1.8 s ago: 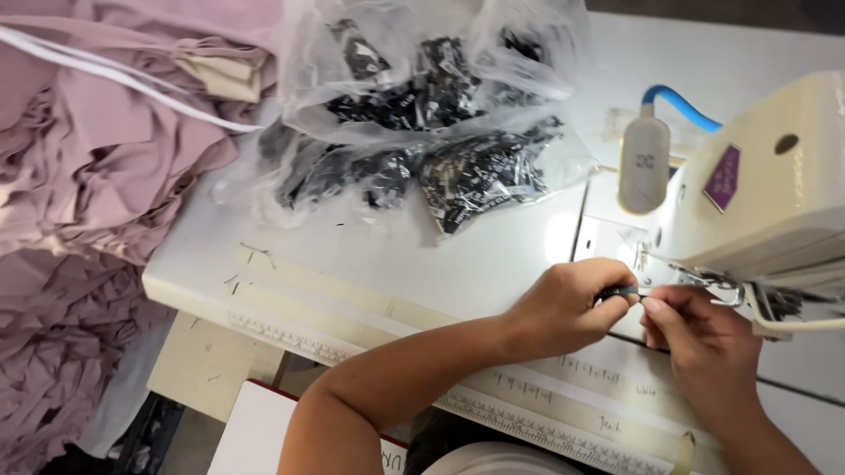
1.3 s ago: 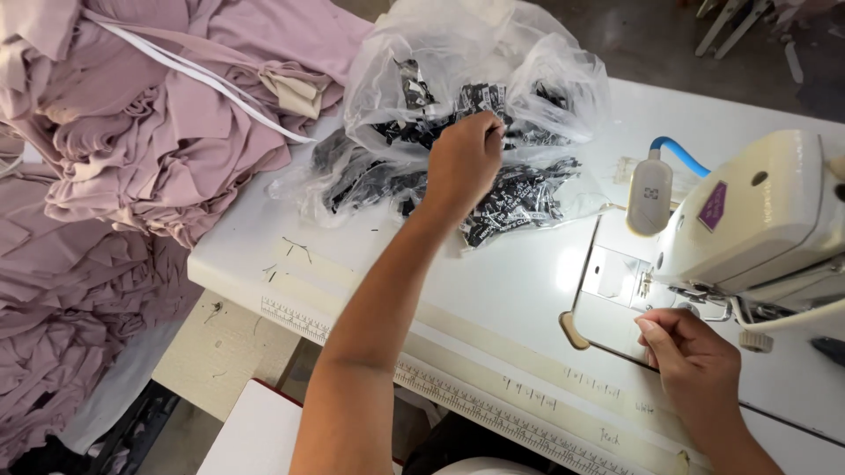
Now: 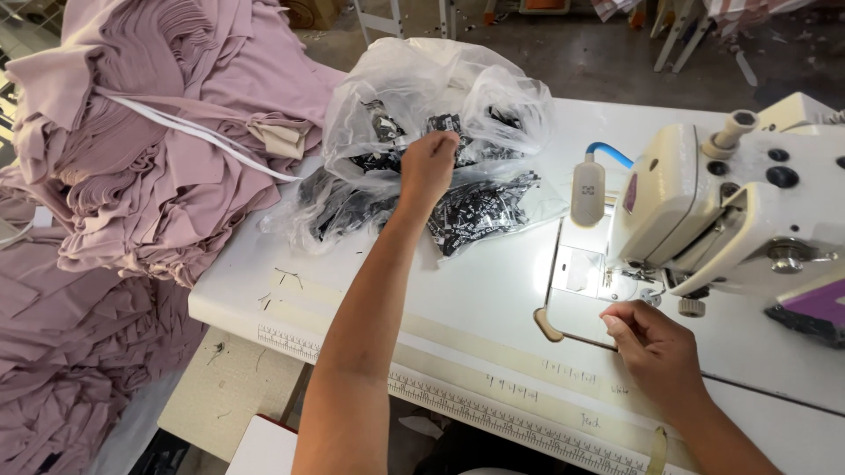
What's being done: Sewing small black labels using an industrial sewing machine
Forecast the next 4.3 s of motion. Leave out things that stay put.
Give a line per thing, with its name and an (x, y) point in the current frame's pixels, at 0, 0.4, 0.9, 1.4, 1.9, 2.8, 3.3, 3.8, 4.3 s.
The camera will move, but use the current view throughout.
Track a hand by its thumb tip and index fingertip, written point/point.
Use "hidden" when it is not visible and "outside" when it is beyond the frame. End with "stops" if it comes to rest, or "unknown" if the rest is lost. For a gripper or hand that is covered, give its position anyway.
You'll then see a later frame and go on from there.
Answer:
black MEN'S CLUB label: hidden hidden (618, 363) hidden hidden (601, 337) (569, 284) (572, 289) (576, 294)
small black size tag: hidden hidden hidden hidden hidden (623, 321) (589, 287) (590, 297) (591, 306)
small clear bag of size tags: (805, 323) (802, 335) (799, 348) (844, 370) (836, 359) (823, 347) stops
left hand: (452, 140)/(463, 141) (480, 262)/(502, 259) (607, 355)/(635, 359) (755, 346)/(767, 348) (758, 333)/(806, 326) (621, 327)/(619, 329) (590, 287)/(590, 295) (500, 238)/(499, 245) (591, 301)/(594, 306)
right hand: (611, 320)/(606, 329) (828, 350)/(824, 351) (807, 322)/outside outside outside (651, 335)/(636, 325) (608, 301)/(603, 307) (597, 320)/(592, 319) (595, 314)/(600, 301)

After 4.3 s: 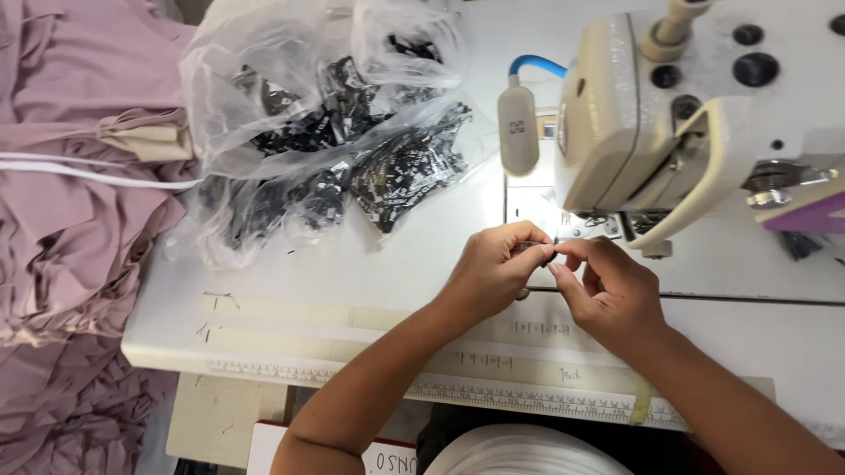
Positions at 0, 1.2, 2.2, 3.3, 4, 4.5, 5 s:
black MEN'S CLUB label: (531, 248) (543, 227) (538, 240) (542, 273) (571, 242) (562, 257) (558, 251)
small black size tag: (551, 257) (568, 253) (549, 275) (566, 274) (578, 248) (578, 248) (573, 257)
left hand: (548, 253)/(553, 258) (541, 226)/(565, 231) (533, 239)/(565, 232) (539, 276)/(554, 252) (553, 253)/(565, 229) (555, 256)/(561, 235) (555, 256)/(555, 219)
right hand: (557, 262)/(559, 249) (582, 248)/(579, 253) (564, 269)/(562, 286) (580, 279)/(581, 278) (587, 247)/(592, 243) (592, 246)/(599, 238) (584, 255)/(591, 261)

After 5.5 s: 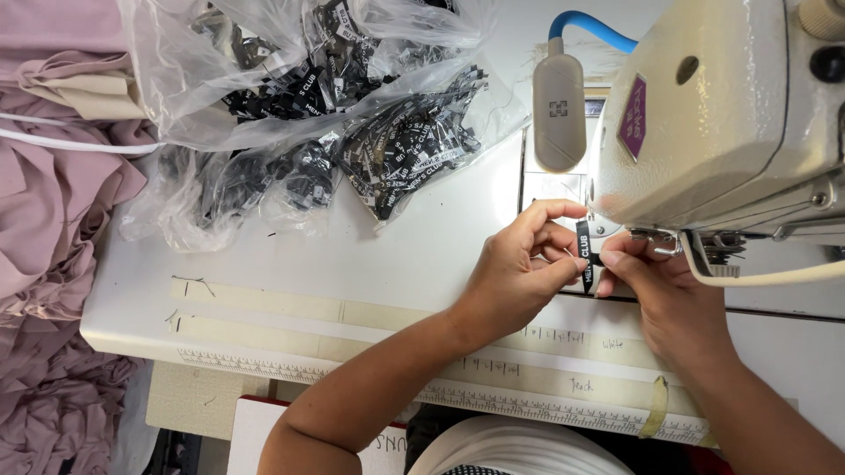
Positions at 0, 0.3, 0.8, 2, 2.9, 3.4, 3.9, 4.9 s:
black MEN'S CLUB label: (585, 256) (581, 259) (591, 256) (589, 258) (590, 252) (591, 250) (591, 250) (580, 228)
small black size tag: (597, 260) (590, 264) hidden hidden (599, 257) (599, 258) (599, 259) (587, 243)
left hand: (579, 262)/(584, 217) (573, 266)/(589, 216) (587, 262)/(583, 268) (581, 262)/(577, 273) (588, 259)/(581, 268) (589, 258)/(581, 266) (591, 260)/(579, 267) (566, 241)/(560, 250)
right hand: (611, 252)/(613, 260) (600, 261)/(603, 271) (602, 264)/(605, 269) (598, 267)/(603, 281) (609, 253)/(610, 259) (609, 255)/(608, 264) (609, 255)/(608, 260) (621, 259)/(621, 255)

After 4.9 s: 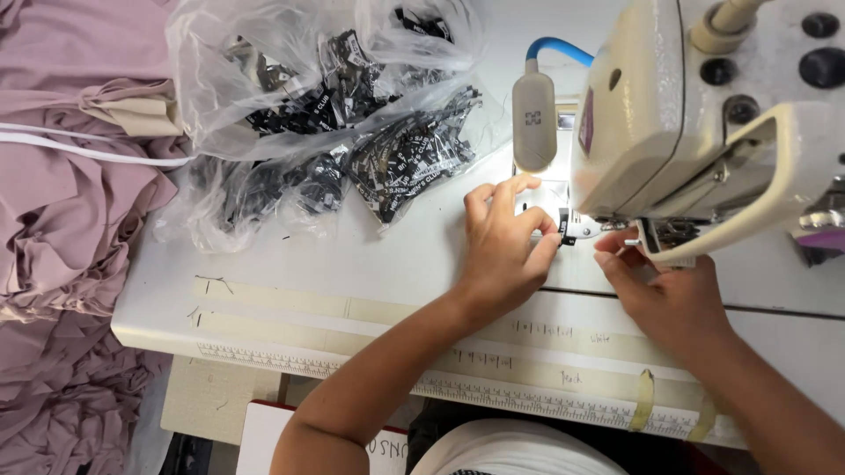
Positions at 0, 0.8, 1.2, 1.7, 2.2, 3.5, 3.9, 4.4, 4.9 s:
black MEN'S CLUB label: (562, 227) (577, 231) (585, 249) (571, 242) (573, 250) (569, 217) (571, 219) (566, 219) (565, 215)
small black size tag: (569, 240) (585, 253) (592, 259) hidden hidden (574, 222) (574, 225) hidden hidden
left hand: (550, 239)/(545, 248) (573, 231)/(569, 244) (571, 256)/(566, 267) (564, 229)/(556, 240) (566, 233)/(559, 239) (544, 228)/(561, 214) (544, 227)/(563, 211) (545, 214)/(559, 207) (543, 205)/(559, 198)
right hand: (604, 257)/(605, 254) (623, 275)/(609, 258) (652, 266)/(645, 258) (599, 282)/(585, 251) (599, 270)/(582, 243) (607, 249)/(611, 259) (607, 252)/(611, 258) (609, 251)/(606, 254) (607, 248)/(592, 243)

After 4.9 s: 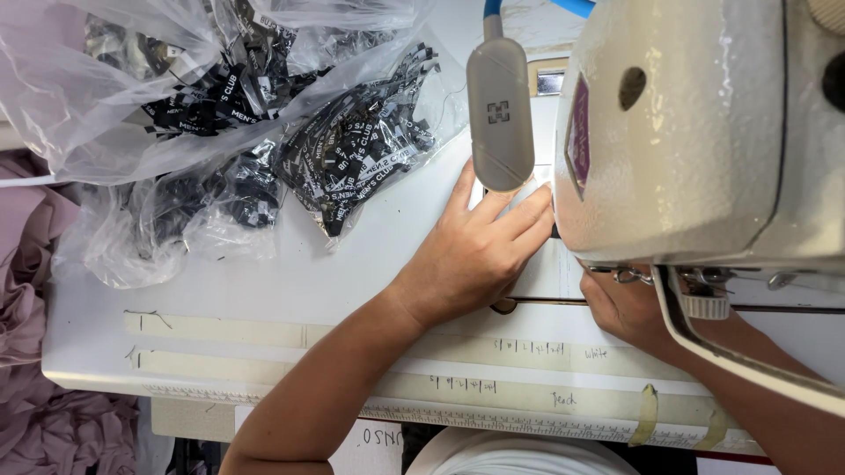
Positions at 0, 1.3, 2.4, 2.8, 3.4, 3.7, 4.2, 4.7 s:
black MEN'S CLUB label: (554, 230) (539, 273) (532, 287) (538, 275) (540, 274) (538, 280) (506, 283) outside
small black size tag: hidden (549, 284) (536, 301) (532, 288) (538, 290) (539, 293) (508, 294) outside
left hand: (527, 218)/(547, 206) (518, 296)/(514, 299) (505, 287)/(500, 303) (517, 285)/(513, 294) (513, 290)/(509, 307) (516, 301)/(513, 310) (479, 286)/(484, 292) outside
right hand: (607, 254)/(588, 246) (586, 308)/(566, 288) (557, 273)/(554, 299) (551, 286)/(543, 287) (559, 267)/(552, 284) (560, 261)/(551, 283) (562, 265)/(551, 282) (563, 291)/(543, 305)

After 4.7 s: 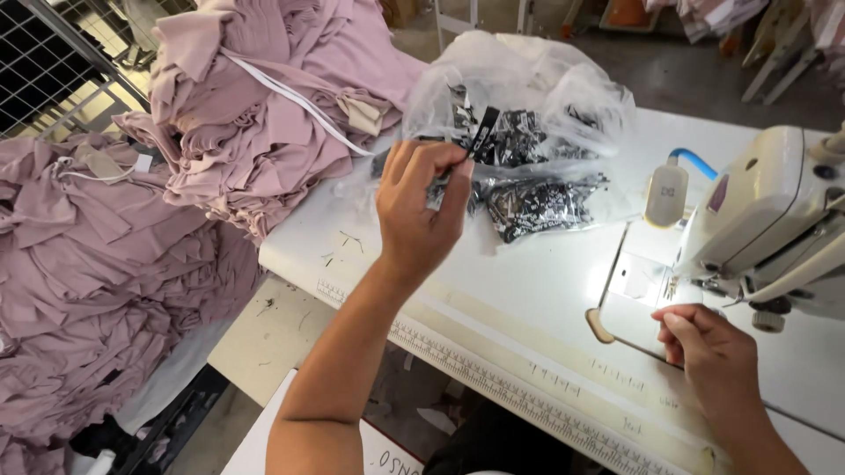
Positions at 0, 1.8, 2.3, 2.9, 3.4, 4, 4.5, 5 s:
clear packet of black printed labels: (544, 205) (544, 205) (551, 205) (528, 206) (531, 210) (546, 213) (544, 217) (569, 220)
left hand: (470, 161)/(471, 162) (457, 272)/(474, 254) (525, 224)/(536, 223) (599, 196)/(605, 192) (603, 208)/(604, 217) (620, 198)/(633, 203) (616, 209)/(623, 212) (635, 270)/(644, 285)
right hand: (672, 316)/(653, 323) outside outside outside/(832, 403) outside/(841, 405) (844, 376)/outside (819, 375)/outside (825, 370)/outside

